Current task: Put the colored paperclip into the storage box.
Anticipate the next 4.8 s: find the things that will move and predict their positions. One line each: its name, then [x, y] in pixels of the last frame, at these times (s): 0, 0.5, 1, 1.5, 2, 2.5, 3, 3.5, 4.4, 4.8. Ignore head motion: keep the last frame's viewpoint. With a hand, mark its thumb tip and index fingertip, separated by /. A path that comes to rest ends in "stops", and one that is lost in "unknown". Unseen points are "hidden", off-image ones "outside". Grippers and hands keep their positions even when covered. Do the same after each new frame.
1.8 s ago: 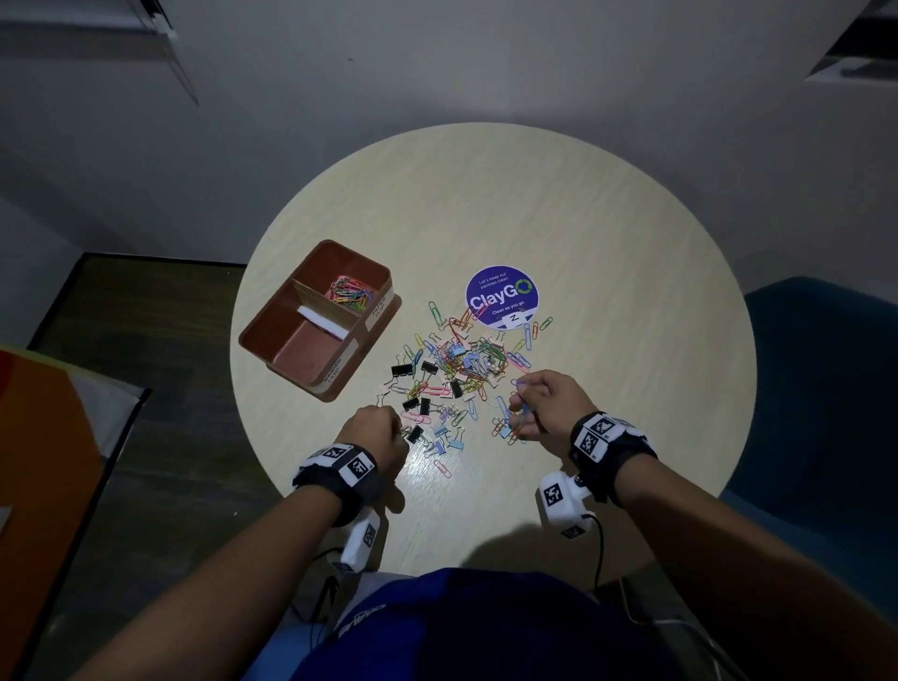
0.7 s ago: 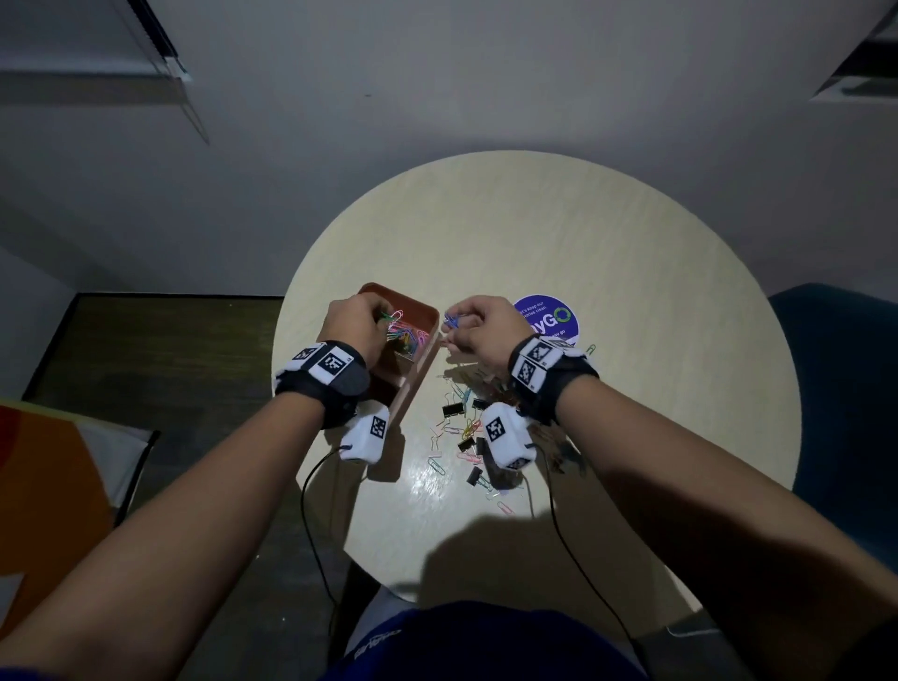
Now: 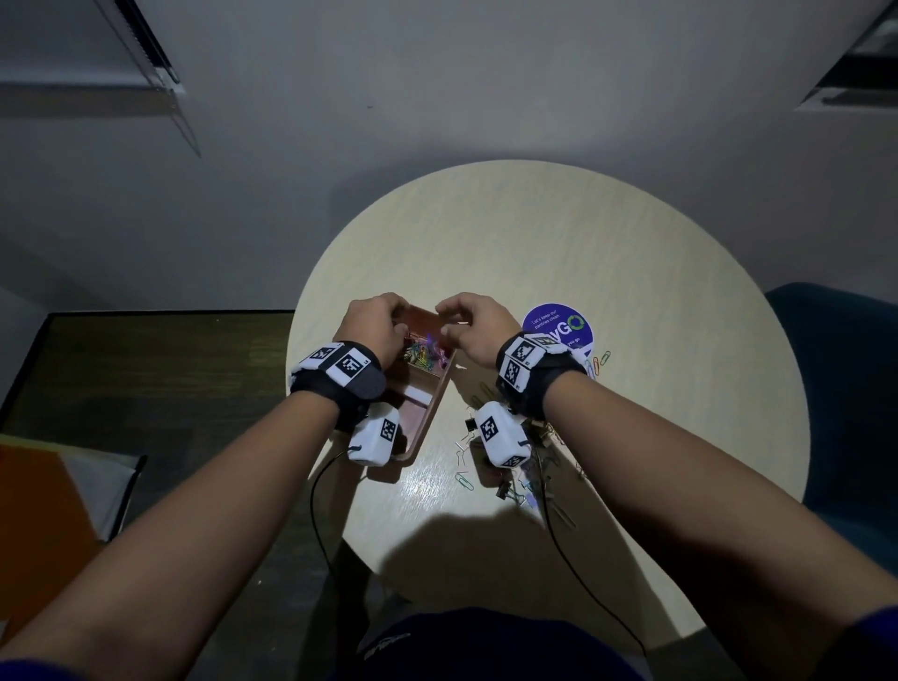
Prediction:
left hand: [399, 322]/[406, 307] [463, 362]/[469, 364] [471, 448]/[478, 449] [458, 484]/[473, 473] [460, 503]/[471, 464] [485, 468]/[488, 468] [479, 467]/[484, 466] [483, 470]/[485, 461] [482, 465]/[487, 473] [484, 467]/[488, 473]
right hand: [444, 331]/[437, 313] [545, 393]/[534, 395] [580, 473]/[565, 479] [536, 524]/[551, 497] [549, 507]/[548, 493] [563, 497]/[573, 499] [570, 508]/[572, 484] [599, 486]/[589, 488] [572, 490]/[581, 487] [587, 481]/[587, 492]

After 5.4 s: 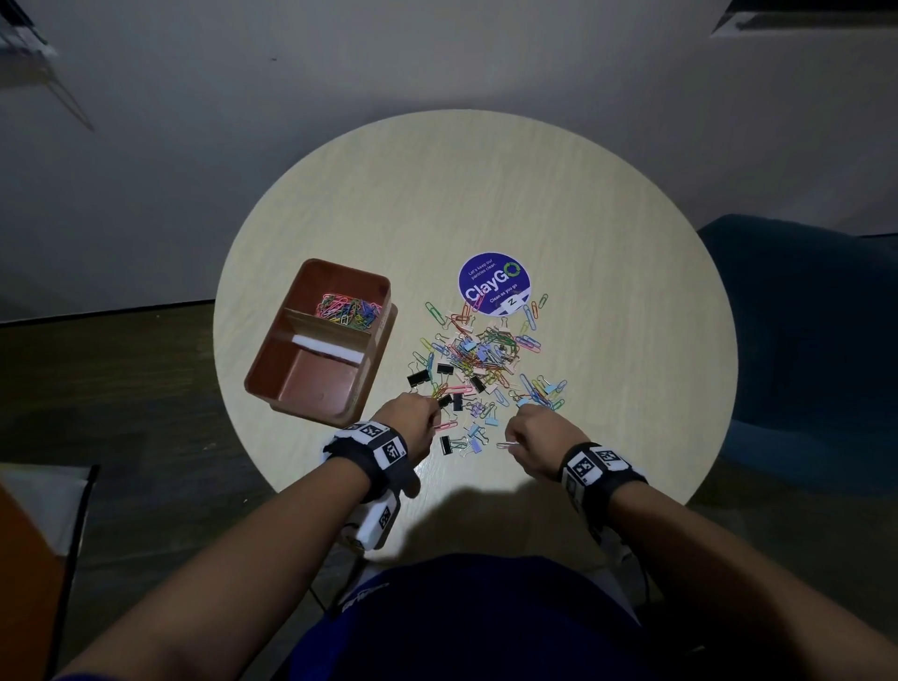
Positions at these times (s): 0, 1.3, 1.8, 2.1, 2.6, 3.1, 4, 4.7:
bunch of pink and pale paperclips: [507, 445] [506, 390] [502, 394] [505, 392] [502, 395] [508, 396] [500, 395] [512, 396]
left hand: [429, 419]/[434, 423] [412, 417]/[408, 394] [414, 438]/[406, 397] [414, 417]/[409, 399] [414, 424]/[410, 403] [412, 413]/[410, 405] [413, 409]/[408, 404] [420, 404]/[413, 403]
right hand: [511, 441]/[513, 441] [511, 396]/[509, 395] [503, 395]/[510, 398] [513, 399]/[521, 406] [507, 398]/[515, 402] [516, 400]/[525, 406] [510, 404]/[518, 406] [518, 396]/[525, 408]

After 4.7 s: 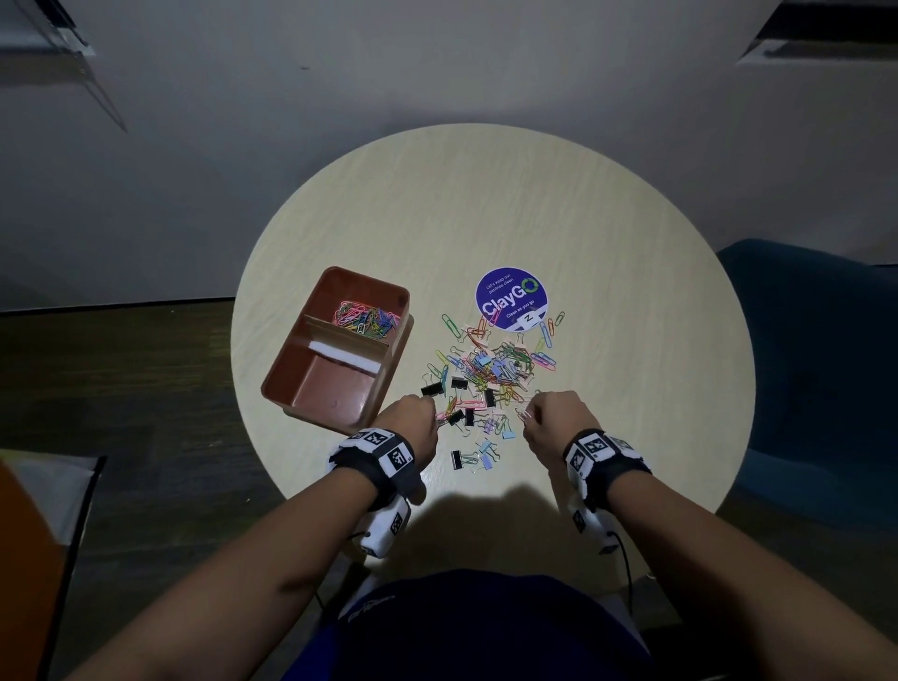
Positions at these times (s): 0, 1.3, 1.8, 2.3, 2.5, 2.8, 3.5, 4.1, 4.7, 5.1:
bunch of pink and red paperclips: hidden hidden hidden [393, 311] [364, 288] hidden hidden hidden hidden hidden
bunch of pink and pale paperclips: [526, 414] [519, 429] [525, 425] [439, 315] [398, 292] hidden hidden hidden hidden hidden
bunch of red and pink paperclips: hidden hidden hidden hidden hidden hidden hidden [531, 390] [500, 393] [497, 395]
left hand: [433, 417]/[426, 416] [431, 420]/[425, 421] [434, 419]/[427, 422] [389, 314]/[388, 321] [353, 292]/[355, 294] [339, 295]/[341, 294] [458, 365]/[459, 370] [476, 393]/[483, 379] [446, 375]/[455, 381] [434, 382]/[442, 367]
right hand: [532, 414]/[538, 427] [532, 434]/[531, 433] [530, 436]/[534, 437] [442, 329]/[446, 327] [402, 304]/[405, 301] [408, 298]/[405, 295] [569, 391]/[558, 392] [531, 391]/[524, 381] [506, 390]/[498, 380] [503, 393]/[500, 397]

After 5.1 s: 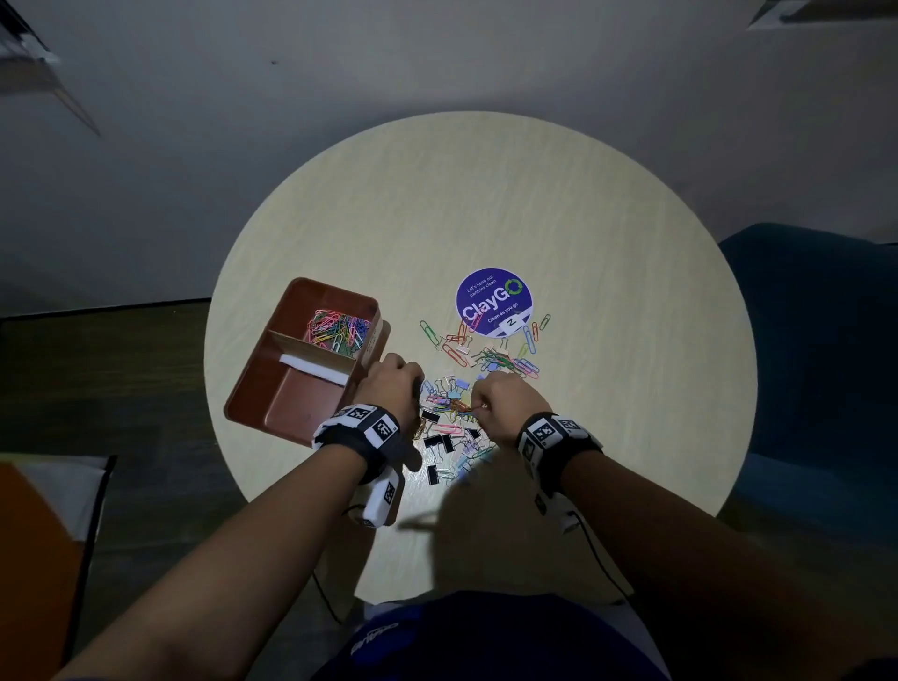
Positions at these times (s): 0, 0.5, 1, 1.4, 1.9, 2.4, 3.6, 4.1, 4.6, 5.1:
bunch of red and pink paperclips: [474, 407] [485, 374] [496, 385] [486, 369] [485, 384] [499, 398] [365, 315] [331, 301] hidden hidden
small bunch of blue paperclips: hidden hidden hidden [437, 363] hidden hidden [327, 309] [320, 314] hidden hidden
left hand: [410, 394]/[418, 378] [412, 374]/[412, 373] [431, 374]/[430, 375] [429, 362]/[432, 365] [415, 373]/[418, 377] [435, 383]/[426, 372] [324, 314]/[330, 309] [309, 306]/[316, 300] [310, 307]/[321, 302] [442, 354]/[442, 348]
right hand: [481, 405]/[478, 409] [493, 378]/[502, 378] [501, 393]/[500, 389] [494, 380]/[492, 379] [500, 393]/[494, 395] [508, 407]/[500, 410] [369, 310]/[366, 311] [338, 294]/[334, 292] [381, 307]/[378, 312] [513, 369]/[507, 370]

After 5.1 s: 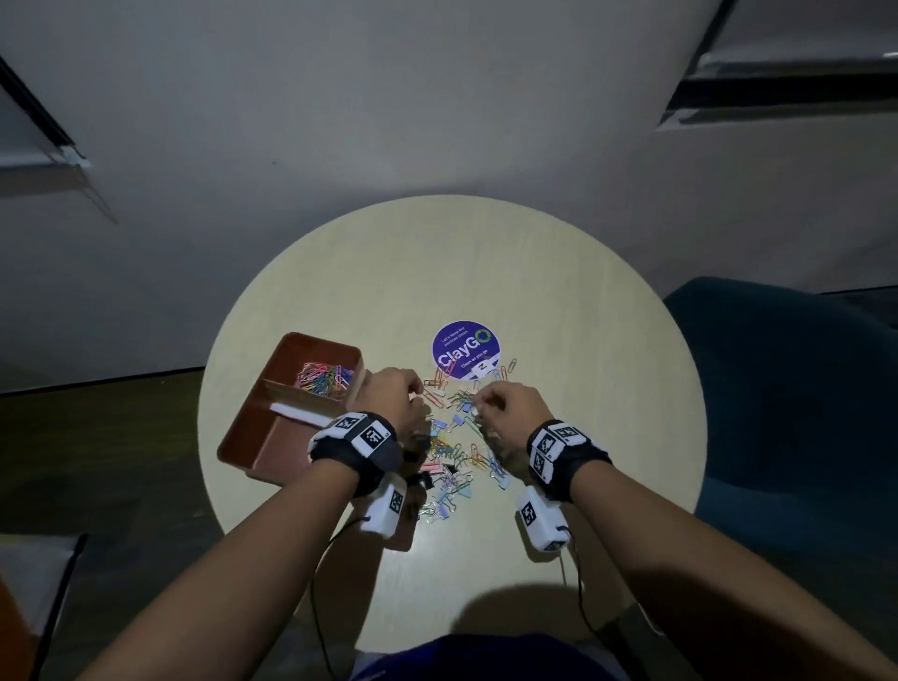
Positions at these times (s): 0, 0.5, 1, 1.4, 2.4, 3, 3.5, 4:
bunch of blue and mixed paperclips: hidden hidden hidden hidden [514, 449] [504, 440] [499, 439] hidden
left hand: [418, 392]/[418, 387] [416, 478]/[423, 440] [448, 458]/[448, 455] [468, 462]/[467, 446] [434, 451]/[444, 440] [422, 440]/[426, 442] [435, 438]/[442, 435] [452, 451]/[456, 439]
right hand: [482, 403]/[477, 404] [507, 476]/[490, 451] [495, 451]/[497, 440] [500, 448]/[491, 438] [504, 449]/[514, 445] [516, 437]/[507, 442] [510, 440]/[503, 446] [495, 447]/[492, 442]

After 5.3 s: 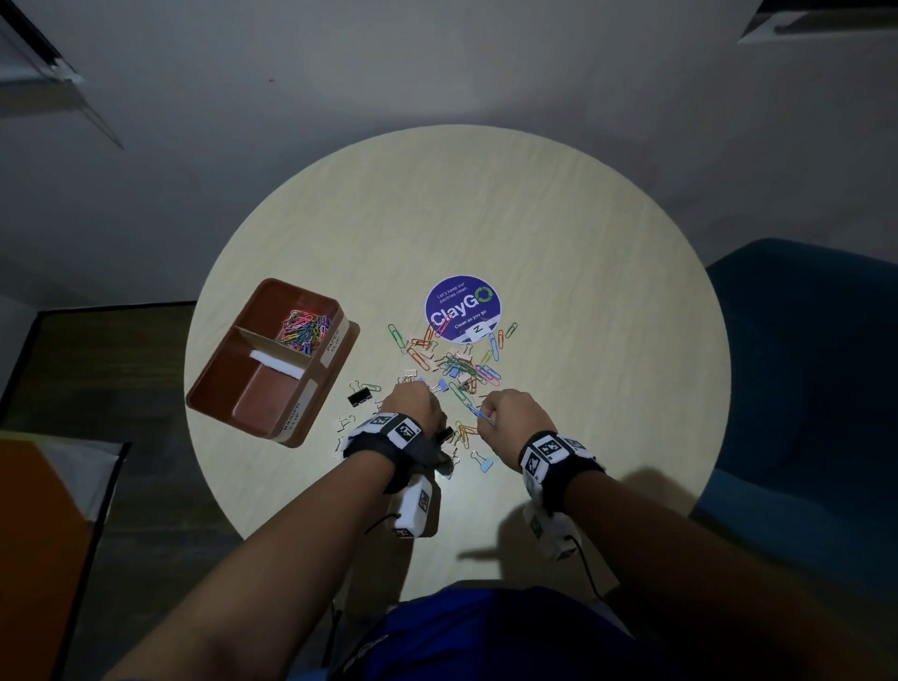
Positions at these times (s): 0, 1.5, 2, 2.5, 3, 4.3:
bunch of yellow and orange paperclips: hidden hidden hidden [319, 317] [274, 299] hidden
bunch of blue and mixed paperclips: [483, 413] [478, 417] [477, 399] [369, 332] [303, 301] hidden
left hand: [439, 414]/[426, 419] [434, 412]/[425, 412] [419, 395]/[418, 402] [318, 320]/[321, 320] [272, 305]/[276, 303] [366, 413]/[372, 401]
right hand: [483, 416]/[488, 419] [478, 422]/[486, 425] [479, 403]/[481, 410] [378, 338]/[373, 335] [311, 311]/[306, 308] [446, 422]/[429, 428]

